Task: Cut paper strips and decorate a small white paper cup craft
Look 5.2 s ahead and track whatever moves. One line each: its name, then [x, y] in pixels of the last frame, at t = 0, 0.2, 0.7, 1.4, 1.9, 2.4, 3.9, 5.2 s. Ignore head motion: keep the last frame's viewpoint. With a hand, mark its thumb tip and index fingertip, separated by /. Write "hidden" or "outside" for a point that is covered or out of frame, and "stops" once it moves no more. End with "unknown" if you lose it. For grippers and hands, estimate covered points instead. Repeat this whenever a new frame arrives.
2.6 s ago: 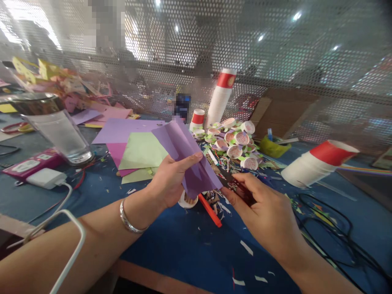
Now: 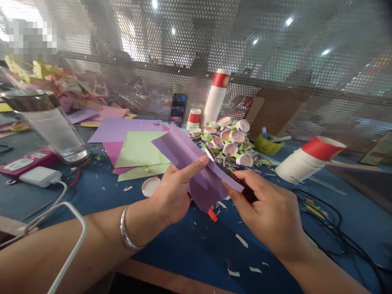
small purple paper sheet: [196, 167] [195, 165] [197, 164] [199, 168] [197, 167] [200, 170] [204, 175] [190, 153]
left hand: [216, 156]/[210, 164] [217, 155]/[209, 164] [218, 157]/[212, 164] [221, 159]/[213, 163] [218, 158]/[210, 161] [219, 159]/[212, 165] [224, 165]/[215, 167] [215, 153]/[205, 153]

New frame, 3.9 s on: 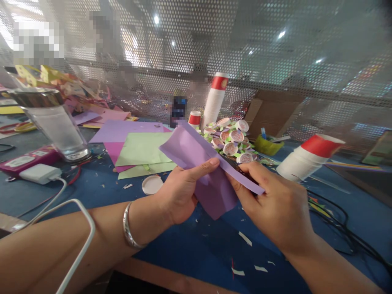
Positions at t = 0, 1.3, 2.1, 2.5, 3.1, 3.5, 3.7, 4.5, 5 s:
small purple paper sheet: [204, 167] [190, 145] [217, 179] [223, 179] [218, 170] [205, 159] [187, 148] [176, 141] [186, 146]
scissors with dark red handles: [243, 172] [242, 170] [250, 161] [244, 166] [243, 170] [243, 167] [235, 176] [228, 177] [230, 175]
left hand: [224, 156]/[216, 160] [215, 143]/[205, 145] [211, 153]/[211, 130] [229, 162]/[227, 160] [226, 180]/[229, 178] [219, 170]/[215, 165] [203, 154]/[198, 151] [190, 143]/[190, 141] [198, 148]/[200, 149]
right hand: [230, 172]/[236, 177] [230, 171]/[236, 172] [235, 169]/[236, 169] [230, 171]/[231, 172] [228, 172]/[234, 174] [227, 170]/[232, 171] [232, 166]/[228, 177] [225, 169]/[223, 189] [225, 168]/[226, 189]

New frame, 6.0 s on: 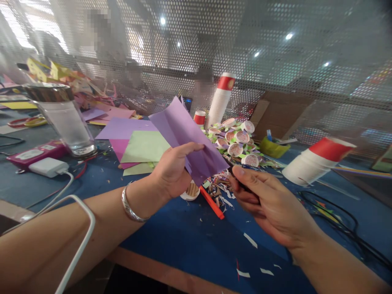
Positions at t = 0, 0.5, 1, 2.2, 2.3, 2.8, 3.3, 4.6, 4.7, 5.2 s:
small purple paper sheet: [189, 140] [194, 144] [196, 147] [195, 143] [197, 147] [189, 145] [186, 143] [203, 164] [203, 164] [206, 167]
left hand: [205, 146]/[206, 145] [206, 148]/[208, 147] [210, 149]/[210, 150] [214, 150]/[209, 145] [213, 152]/[208, 149] [205, 145]/[200, 146] [203, 145]/[196, 143] [215, 161]/[209, 159] [216, 162]/[209, 159] [219, 164]/[211, 161]
right hand: [233, 167]/[235, 191] [235, 164]/[235, 187] [234, 166]/[237, 188] [230, 164]/[234, 188] [230, 164]/[232, 188] [234, 165]/[228, 185] [226, 174]/[235, 177] [241, 175]/[236, 177] [242, 176]/[237, 178] [246, 181]/[239, 180]

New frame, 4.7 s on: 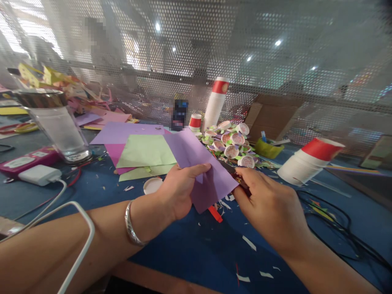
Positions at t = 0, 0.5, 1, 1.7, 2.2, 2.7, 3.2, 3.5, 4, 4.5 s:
small purple paper sheet: [200, 167] [203, 170] [204, 172] [208, 175] [209, 177] [209, 177] [203, 160] [196, 150] [211, 172] [213, 175]
scissors with dark red handles: [238, 178] [240, 179] [242, 179] [241, 178] [241, 177] [241, 176] [245, 176] [246, 170] [242, 165] [247, 167]
left hand: [212, 164]/[206, 162] [216, 167]/[208, 164] [218, 169]/[205, 165] [219, 170]/[213, 167] [219, 171]/[215, 170] [218, 171]/[213, 169] [214, 155]/[204, 154] [207, 148]/[203, 147] [222, 172]/[218, 169] [222, 167]/[221, 168]
right hand: [238, 178]/[234, 181] [243, 183]/[235, 182] [247, 185]/[236, 182] [248, 187]/[236, 182] [245, 184]/[236, 181] [243, 182]/[235, 178] [241, 178]/[238, 173] [233, 169]/[238, 177] [233, 164]/[232, 173] [231, 169]/[237, 172]

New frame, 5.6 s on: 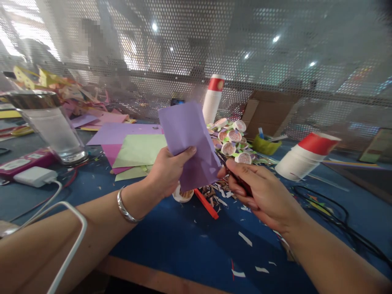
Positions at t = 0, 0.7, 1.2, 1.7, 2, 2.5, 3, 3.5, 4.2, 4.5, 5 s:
small purple paper sheet: [191, 145] [191, 147] [201, 153] [207, 165] [204, 162] [206, 164] [210, 167] [213, 172] [179, 140] [163, 148] [168, 150]
scissors with dark red handles: [233, 173] [235, 174] [239, 176] [242, 177] [243, 178] [242, 175] [242, 174] [241, 171] [241, 168] [229, 175] [221, 176]
narrow purple paper strip: hidden hidden hidden hidden hidden [215, 127] [221, 128] [222, 128] [212, 170] stops
left hand: [201, 147]/[198, 147] [200, 147]/[198, 146] [207, 153]/[205, 152] [214, 161]/[212, 160] [215, 160]/[212, 158] [217, 160]/[213, 158] [220, 163]/[216, 162] [223, 165]/[218, 164] [187, 142]/[179, 127] [172, 148]/[158, 128] [177, 153]/[179, 143]
right hand: [223, 163]/[220, 179] [225, 160]/[225, 182] [230, 157]/[238, 183] [230, 155]/[225, 177] [231, 155]/[225, 175] [227, 160]/[224, 173] [228, 157]/[225, 173] [228, 157]/[227, 174] [233, 153]/[238, 173] [209, 174]/[231, 184] [211, 181]/[224, 185]

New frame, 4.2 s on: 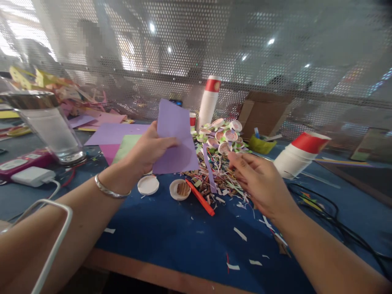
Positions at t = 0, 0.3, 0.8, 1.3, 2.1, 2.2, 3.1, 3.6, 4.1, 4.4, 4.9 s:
small purple paper sheet: [175, 139] [161, 147] [165, 149] [153, 156] stops
scissors with dark red handles: [236, 166] [225, 174] [218, 175] [217, 172] [219, 181] [218, 185] [224, 200] stops
narrow purple paper strip: [209, 167] [209, 167] [209, 167] [201, 162] [179, 148] [184, 153] [212, 162] [213, 166] [212, 169] [214, 169] [215, 168]
left hand: [184, 141]/[176, 127] [169, 148]/[156, 128] [175, 152]/[176, 143] [185, 154]/[188, 151] [187, 147]/[187, 144] [191, 150]/[190, 147] [205, 178]/[212, 179] [208, 180]/[211, 187] [214, 186]/[209, 191] [212, 186]/[209, 191] [216, 182]/[205, 190]
right hand: [228, 151]/[233, 171] [206, 172]/[227, 182] [208, 180]/[220, 183] [209, 177]/[217, 179] [209, 187]/[217, 189] [209, 190]/[217, 190] [207, 173]/[216, 173] [209, 169]/[220, 170] [214, 166]/[222, 156] [216, 163]/[221, 158] [219, 160]/[221, 166]

